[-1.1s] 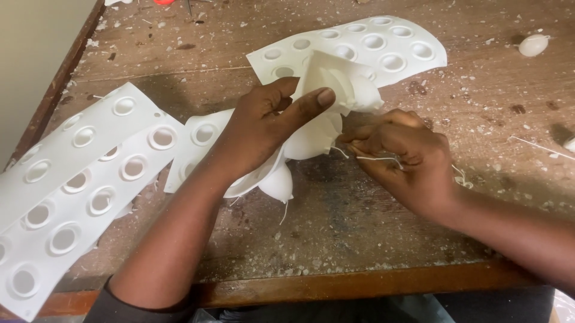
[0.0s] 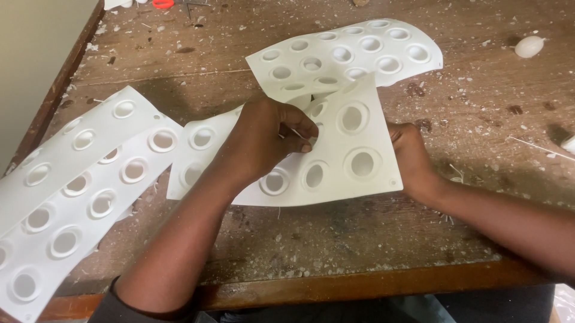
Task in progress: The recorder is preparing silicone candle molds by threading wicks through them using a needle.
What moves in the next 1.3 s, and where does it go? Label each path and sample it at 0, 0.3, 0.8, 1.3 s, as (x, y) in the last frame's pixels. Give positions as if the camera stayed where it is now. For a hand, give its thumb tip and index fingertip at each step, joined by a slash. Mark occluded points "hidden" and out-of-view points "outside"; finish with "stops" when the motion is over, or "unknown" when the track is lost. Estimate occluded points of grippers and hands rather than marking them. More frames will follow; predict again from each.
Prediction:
left hand: (306, 146)/(313, 136) (309, 150)/(314, 140) (307, 141)/(315, 136) (298, 135)/(299, 130)
right hand: (358, 149)/(357, 152) (359, 149)/(358, 152) (359, 146)/(359, 152) (342, 160)/(347, 149)

